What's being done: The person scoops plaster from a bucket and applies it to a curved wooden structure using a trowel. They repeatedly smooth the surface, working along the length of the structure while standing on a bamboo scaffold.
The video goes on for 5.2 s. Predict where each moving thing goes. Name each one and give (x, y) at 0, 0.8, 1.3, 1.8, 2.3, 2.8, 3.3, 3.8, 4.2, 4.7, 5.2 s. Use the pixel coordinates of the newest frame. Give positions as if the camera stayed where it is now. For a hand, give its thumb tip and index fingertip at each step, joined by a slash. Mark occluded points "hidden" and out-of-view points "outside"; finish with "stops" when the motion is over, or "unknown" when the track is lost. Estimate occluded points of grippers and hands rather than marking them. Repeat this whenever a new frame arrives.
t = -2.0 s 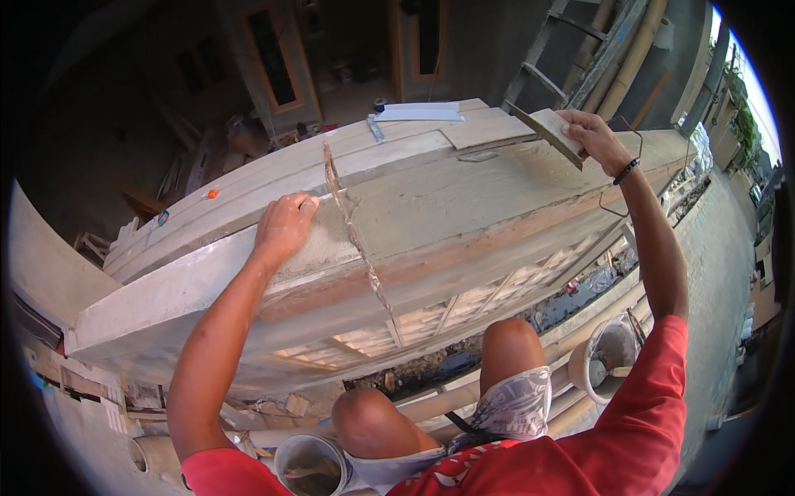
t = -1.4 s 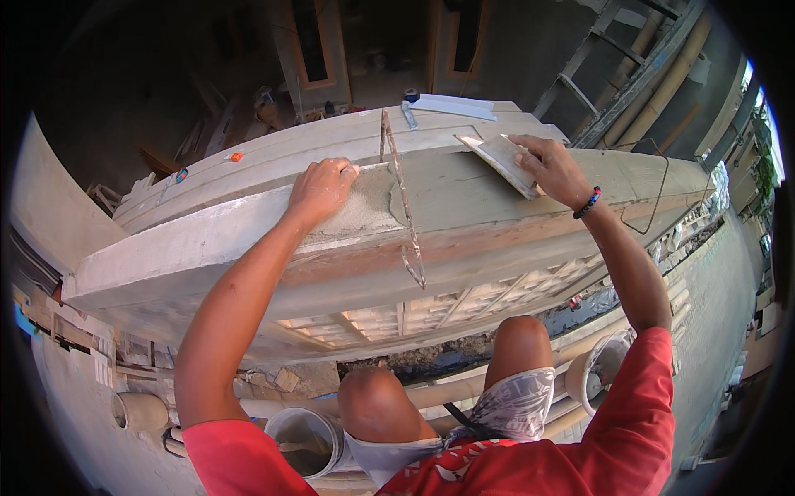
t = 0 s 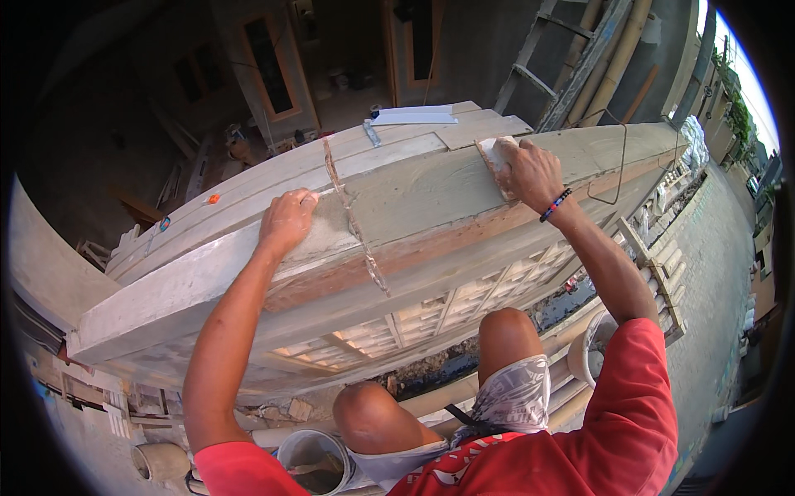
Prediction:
rectangular plastering float: (499, 167) (557, 127) (529, 143) (484, 124) (556, 134) (483, 172) (547, 133) (368, 204) (368, 212) (470, 173) (409, 189)
right hand: (508, 167)/(506, 145) (566, 122)/(561, 113) (534, 132)/(531, 122) (484, 118)/(481, 109) (569, 127)/(561, 115) (501, 170)/(489, 149) (556, 135)/(553, 114) (388, 200)/(387, 172) (373, 216)/(374, 187) (480, 171)/(481, 148) (431, 192)/(423, 160)

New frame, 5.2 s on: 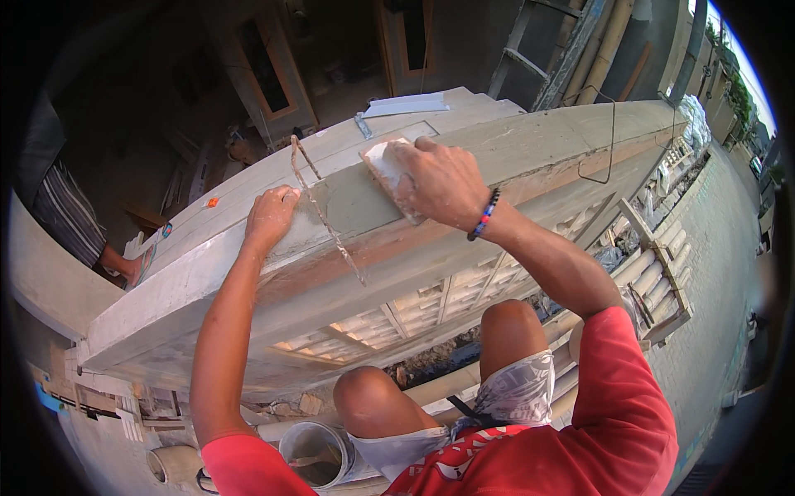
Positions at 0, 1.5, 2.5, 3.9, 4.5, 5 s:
rectangular plastering float: (393, 177) (536, 130) (454, 125) (528, 96) (550, 127) (529, 133)
left hand: (297, 192)/(293, 195) (301, 232)/(298, 232) (311, 238)/(307, 235) (310, 236)/(306, 236) (305, 242)/(301, 239) (303, 241)/(300, 240)
right hand: (414, 179)/(406, 147) (536, 106)/(532, 116) (454, 96)/(451, 121) (537, 74)/(532, 90) (566, 119)/(553, 111) (540, 126)/(528, 120)

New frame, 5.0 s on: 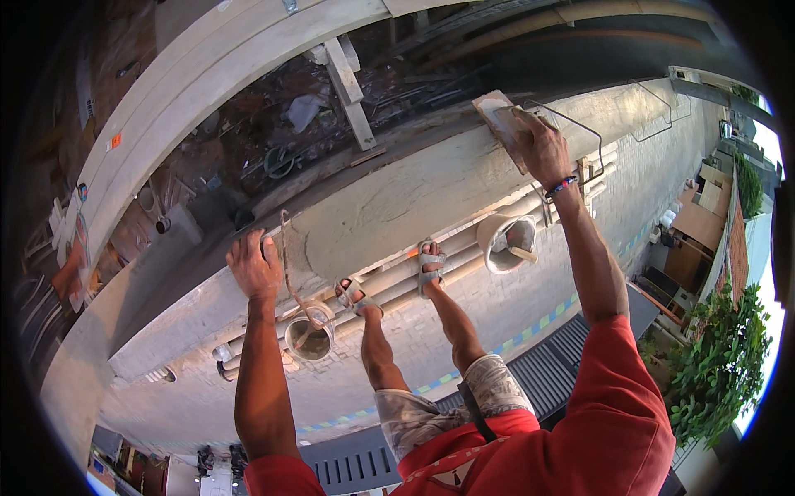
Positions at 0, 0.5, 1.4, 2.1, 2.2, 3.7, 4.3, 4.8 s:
rectangular plastering float: (507, 130) (526, 109) (528, 174) (490, 177) (512, 167) (466, 205) (497, 177) (325, 242)
right hand: (523, 133)/(514, 110) (541, 117)/(542, 93) (545, 189)/(534, 169) (508, 205)/(520, 182) (521, 195)/(534, 175) (458, 232)/(473, 214) (490, 197)/(509, 187) (342, 281)/(347, 252)

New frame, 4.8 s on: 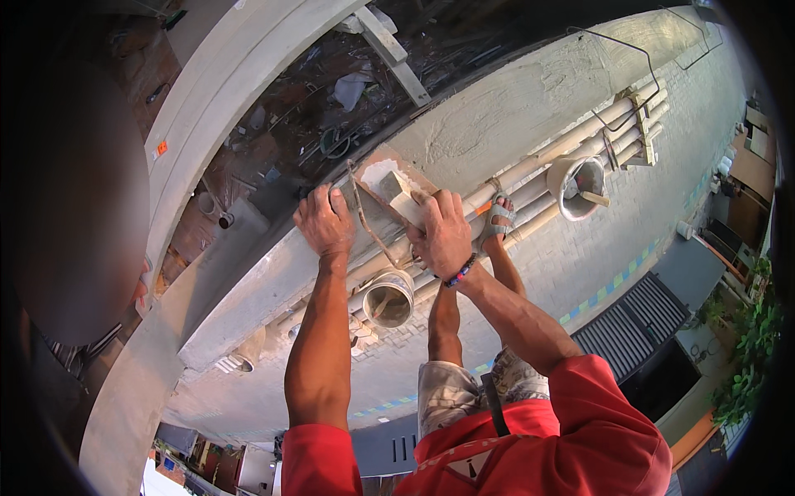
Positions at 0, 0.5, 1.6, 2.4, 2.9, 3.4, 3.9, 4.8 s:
rectangular plastering float: (396, 188) (593, 97) (596, 78) (446, 174) (510, 121) (428, 179) (552, 96) (597, 102)
left hand: (338, 191)/(329, 185) (338, 191)/(329, 187) (324, 197)/(315, 195) (327, 198)/(318, 195) (338, 194)/(329, 188) stops
right hand: (418, 228)/(421, 195) (585, 111)/(602, 101) (605, 100)/(617, 86) (490, 178)/(494, 144) (522, 141)/(535, 118) (437, 209)/(449, 176) (549, 119)/(567, 96) (617, 112)/(609, 96)

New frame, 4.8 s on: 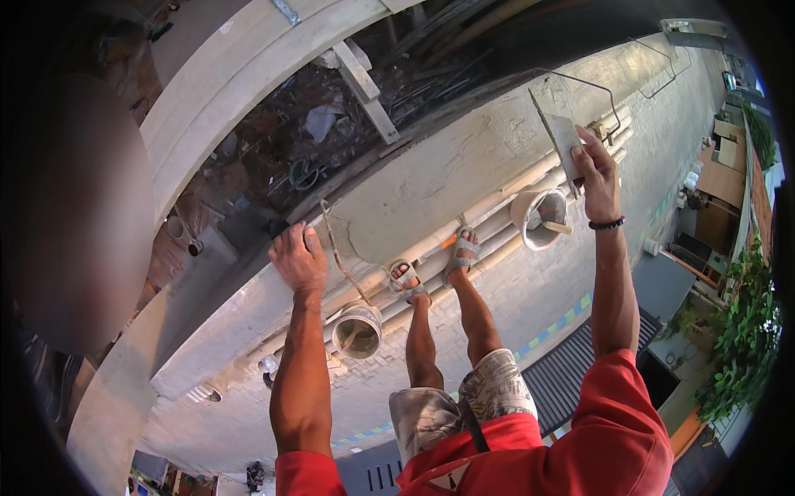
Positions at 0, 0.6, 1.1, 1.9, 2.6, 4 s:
rectangular plastering float: (558, 140) (523, 115) (474, 36) (490, 134) (493, 156) (382, 232)
right hand: (577, 149)/(569, 133) (544, 115)/(535, 95) (479, 16)/(473, 2) (519, 136)/(510, 116) (517, 176)/(521, 149) (421, 245)/(419, 214)

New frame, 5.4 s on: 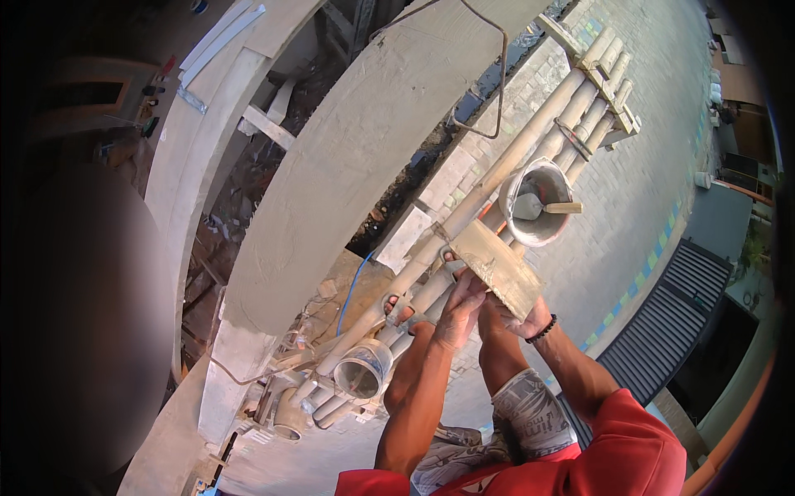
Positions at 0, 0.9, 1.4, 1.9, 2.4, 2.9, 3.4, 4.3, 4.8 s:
rectangular plastering float: (497, 268) (502, 183) (494, 173) (487, 195) (463, 190) (471, 193) (447, 184) (450, 190) (467, 198)
pointed trowel with wooden handle: (545, 207) (563, 205) (569, 238) (520, 206) (518, 221) (522, 208) (501, 226) (584, 152) (562, 145)
left hand: (482, 293)/(485, 262) (498, 197)/(499, 179) (485, 181)/(491, 166) (469, 187)/(487, 182) (463, 199)/(465, 183) (463, 191)/(475, 184) (445, 196)/(452, 181) (446, 193)/(452, 180) (455, 195)/(464, 185)
right hand: (515, 272)/(493, 276) (552, 210)/(553, 207) (574, 237)/(568, 243) (534, 210)/(528, 216) (534, 230)/(536, 227) (512, 228)/(520, 216) (502, 245)/(509, 234) (587, 171)/(590, 168) (567, 159)/(568, 156)

